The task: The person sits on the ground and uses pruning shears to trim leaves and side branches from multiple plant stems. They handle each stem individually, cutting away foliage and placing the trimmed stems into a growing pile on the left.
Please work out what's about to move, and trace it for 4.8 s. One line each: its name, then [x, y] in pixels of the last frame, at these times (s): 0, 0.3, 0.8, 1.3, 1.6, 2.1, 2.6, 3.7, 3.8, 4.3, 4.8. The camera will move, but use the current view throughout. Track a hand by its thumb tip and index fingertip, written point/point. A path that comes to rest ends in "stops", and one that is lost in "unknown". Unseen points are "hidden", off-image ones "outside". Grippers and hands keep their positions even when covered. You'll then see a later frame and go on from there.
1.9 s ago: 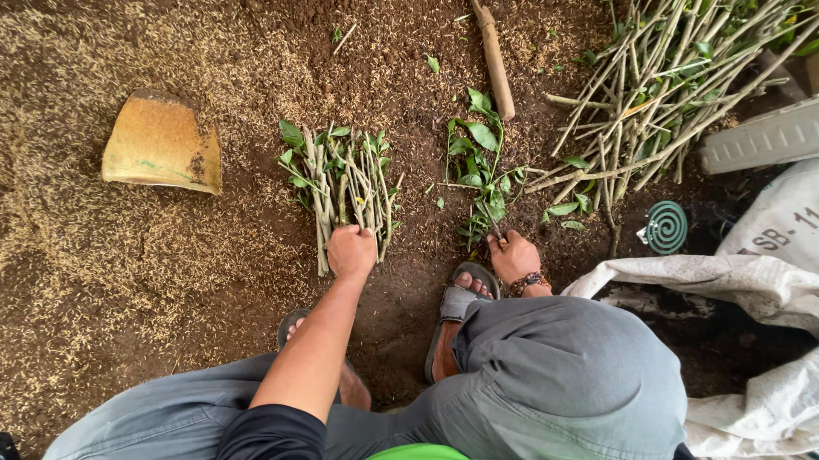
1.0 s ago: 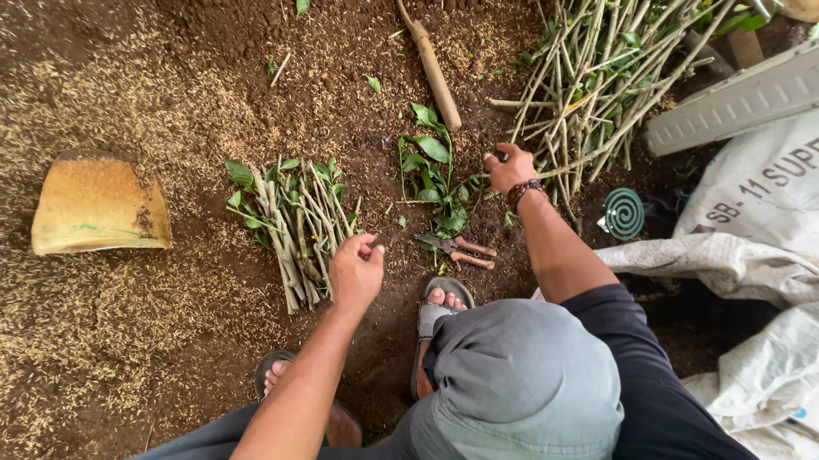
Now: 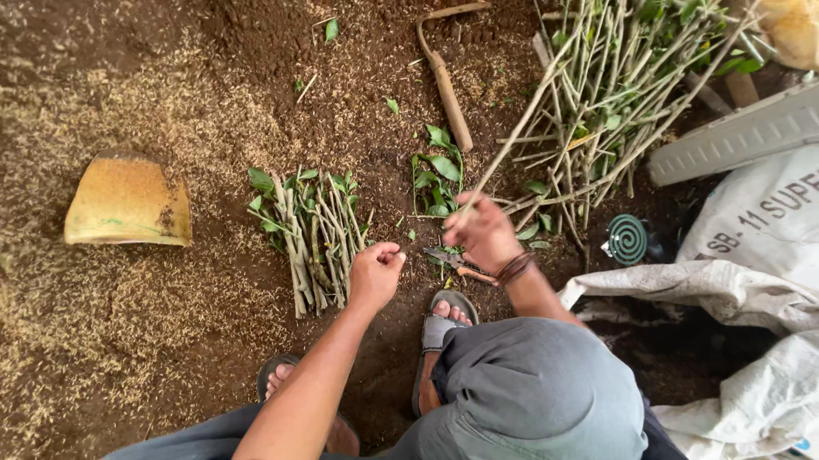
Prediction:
pruning shears: [461, 264] [461, 264] [456, 259] [464, 258] [452, 253] [433, 256] [433, 260] [434, 268] [436, 268] [436, 271] [433, 281]
leafy forked stem: [518, 130] [398, 181] [389, 225] [375, 243] [380, 243] [395, 242] [397, 247] [403, 243] [399, 244] [408, 255] [401, 270]
left hand: [403, 256]/[398, 248] [402, 266]/[403, 259] [389, 286]/[395, 281] [378, 294]/[381, 289] [383, 289]/[390, 288] [393, 290]/[397, 288] [387, 298]/[393, 295] [395, 282]/[392, 287] [390, 281]/[389, 289] [394, 283]/[401, 296] [389, 292]/[398, 307]
right hand: [466, 212]/[461, 204] [395, 304]/[392, 301] [463, 279]/[473, 259] [466, 266]/[476, 273] [454, 268]/[464, 276] [435, 266]/[449, 272] [438, 275]/[442, 269] [432, 280]/[442, 276] [431, 275]/[443, 278] [426, 283]/[438, 282] [429, 288]/[440, 286]

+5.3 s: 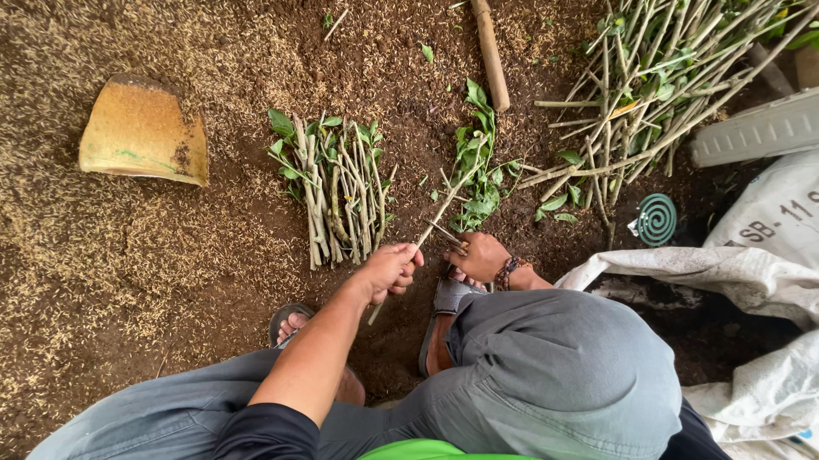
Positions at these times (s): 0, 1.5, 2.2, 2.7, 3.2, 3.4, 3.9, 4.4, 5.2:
pruning shears: [457, 243] [439, 227] [439, 213] [514, 182] [475, 169] [485, 189] [440, 233] [440, 239] [450, 236]
leafy forked stem: [429, 230] [399, 234] [418, 226] [406, 219] [407, 215] [399, 225] [398, 227] [408, 229] [419, 225]
left hand: [411, 251]/[417, 266] [402, 219]/[411, 208] [425, 231]/[431, 204] [415, 221]/[414, 209] [413, 225]/[412, 214] [407, 217]/[408, 209] [400, 209]/[397, 207] [409, 211]/[407, 207] [419, 205]/[419, 202]
right hand: [450, 250]/[460, 250] [422, 252]/[429, 249] [414, 215]/[416, 220] [499, 189]/[511, 187] [459, 180]/[464, 182] [472, 199]/[466, 206] [433, 244]/[448, 254] [432, 250]/[443, 255] [440, 244]/[444, 250]

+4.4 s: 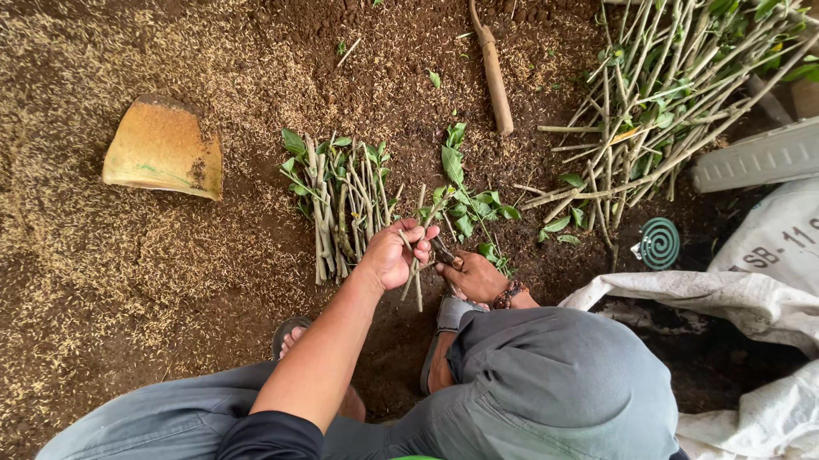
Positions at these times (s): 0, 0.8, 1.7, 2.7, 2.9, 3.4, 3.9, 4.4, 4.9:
pruning shears: [448, 256] [458, 253] [473, 251] [514, 245] [505, 247] [511, 252] [524, 248] [526, 247] [697, 168]
leafy forked stem: [417, 245] [428, 242] [428, 243] [359, 191] hidden hidden hidden hidden hidden
left hand: [419, 228]/[417, 224] [429, 222]/[428, 219] [441, 240]/[439, 232] [375, 205]/[374, 200] [351, 230]/[330, 196] [417, 207]/[398, 182] [463, 228]/[455, 208] [458, 206]/[461, 206] [478, 225]/[463, 196]
right hand: [440, 267]/[450, 272] [448, 261]/[452, 267] [474, 239]/[468, 246] [508, 250]/[517, 254] [500, 252]/[509, 253] [517, 261]/[519, 258] [521, 259]/[526, 242] [525, 259]/[531, 268] [660, 170]/[665, 170]

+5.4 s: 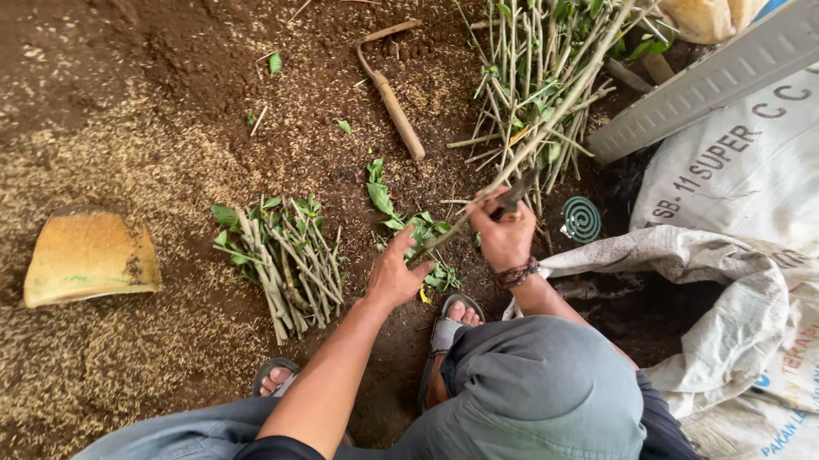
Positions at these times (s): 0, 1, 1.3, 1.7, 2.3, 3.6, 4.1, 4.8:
pruning shears: [509, 203] [423, 297] [421, 287] [434, 274] [425, 276] [434, 269] [473, 245] [432, 283]
long curved stem: [546, 128] [413, 147] [424, 148] [415, 149] [424, 152] stops
left hand: [431, 264]/[409, 228] [375, 274]/[375, 269] [376, 272]/[375, 270] [370, 268]/[367, 262] [365, 272]/[364, 267] [370, 281]/[367, 270] [364, 285]/[368, 280] [370, 289]/[369, 278]
right hand: [471, 204]/[477, 196] [421, 308]/[436, 326] [415, 297]/[442, 317] [425, 283]/[445, 299] [420, 284]/[435, 305] [429, 277]/[441, 293] [466, 252]/[475, 274] [435, 299]/[430, 306]

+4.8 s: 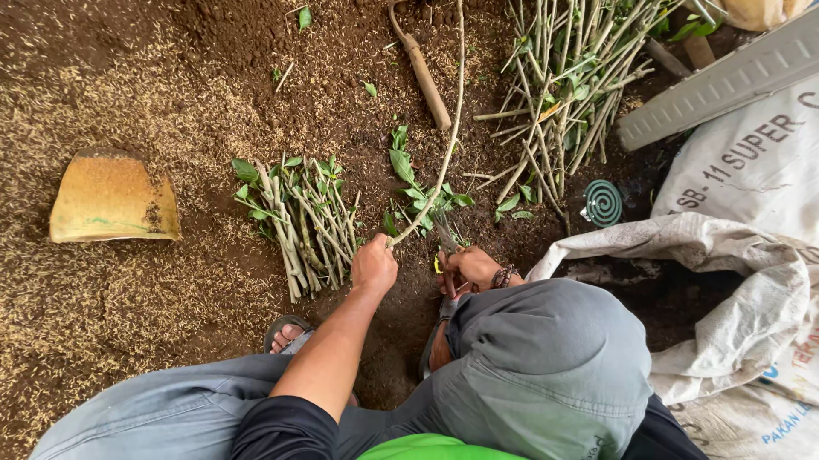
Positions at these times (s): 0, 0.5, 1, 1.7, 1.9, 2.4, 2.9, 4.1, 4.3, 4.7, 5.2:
pruning shears: [449, 249] [447, 247] [473, 223] [457, 192] [457, 191] [453, 214] [453, 223] [431, 216] stops
left hand: [387, 252]/[386, 242] [387, 254]/[382, 239] [387, 256]/[383, 241] [383, 265]/[377, 248] [380, 267]/[375, 251] [380, 260]/[367, 249] [378, 253]/[383, 252] [376, 238]/[357, 254] [366, 241]/[355, 269] [367, 250]/[358, 269] [371, 247]/[359, 268]
right hand: [451, 266]/[445, 272] [442, 250]/[440, 264] [464, 227]/[463, 245] [448, 197]/[448, 211] [450, 193]/[441, 206] [447, 214]/[456, 219] [449, 232]/[459, 240] [429, 236]/[438, 242] [430, 238]/[432, 232] [430, 237]/[437, 236] [431, 235]/[443, 230]

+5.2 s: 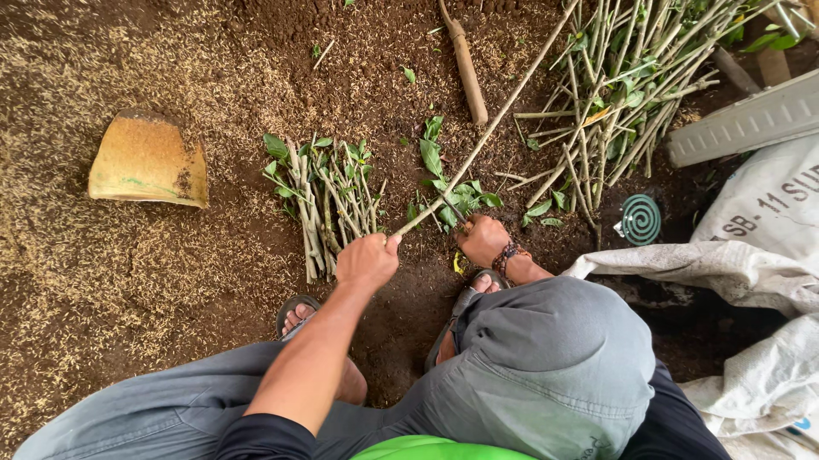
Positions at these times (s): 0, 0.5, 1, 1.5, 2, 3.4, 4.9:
pruning shears: [461, 218] [465, 227] [470, 234] [464, 205] [469, 156] [462, 234] [451, 242]
long curved stem: [500, 112] [471, 121] [465, 89] [465, 89] [469, 73] [436, 185] [447, 194]
short bare stem cutting: hidden hidden [400, 214] [314, 205] [316, 193] hidden hidden
left hand: [395, 240]/[381, 259] [393, 252]/[381, 271] [382, 232]/[376, 247] [327, 217]/[329, 225] [349, 212]/[337, 201] [398, 273]/[403, 272] [402, 252]/[395, 277]
right hand: [457, 234]/[470, 231] [455, 238]/[463, 236] [460, 246]/[476, 248] [451, 216]/[464, 209] [450, 175]/[459, 170] [453, 244]/[466, 253] [446, 254]/[452, 239]

